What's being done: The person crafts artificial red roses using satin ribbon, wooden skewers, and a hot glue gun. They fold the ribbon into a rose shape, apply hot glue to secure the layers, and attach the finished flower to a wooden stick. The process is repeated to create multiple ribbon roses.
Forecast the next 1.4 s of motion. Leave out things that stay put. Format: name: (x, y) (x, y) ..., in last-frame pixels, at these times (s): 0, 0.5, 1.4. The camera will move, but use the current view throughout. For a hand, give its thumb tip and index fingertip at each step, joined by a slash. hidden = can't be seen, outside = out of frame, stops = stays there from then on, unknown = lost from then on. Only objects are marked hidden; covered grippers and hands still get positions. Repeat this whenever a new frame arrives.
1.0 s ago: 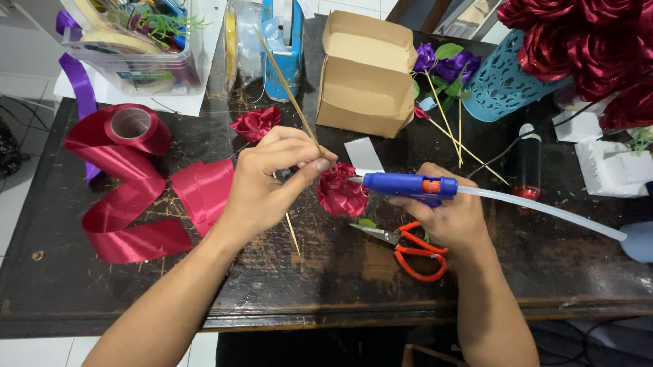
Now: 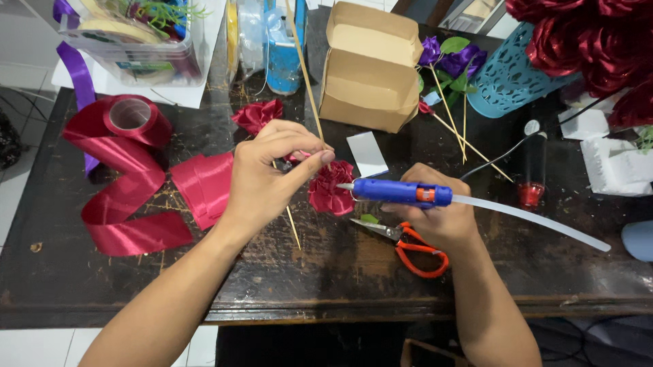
blue hot glue gun: (402, 193) (398, 196) (435, 146)
right hand: (383, 195)/(406, 197) (382, 200)/(404, 198) (437, 165)/(449, 154)

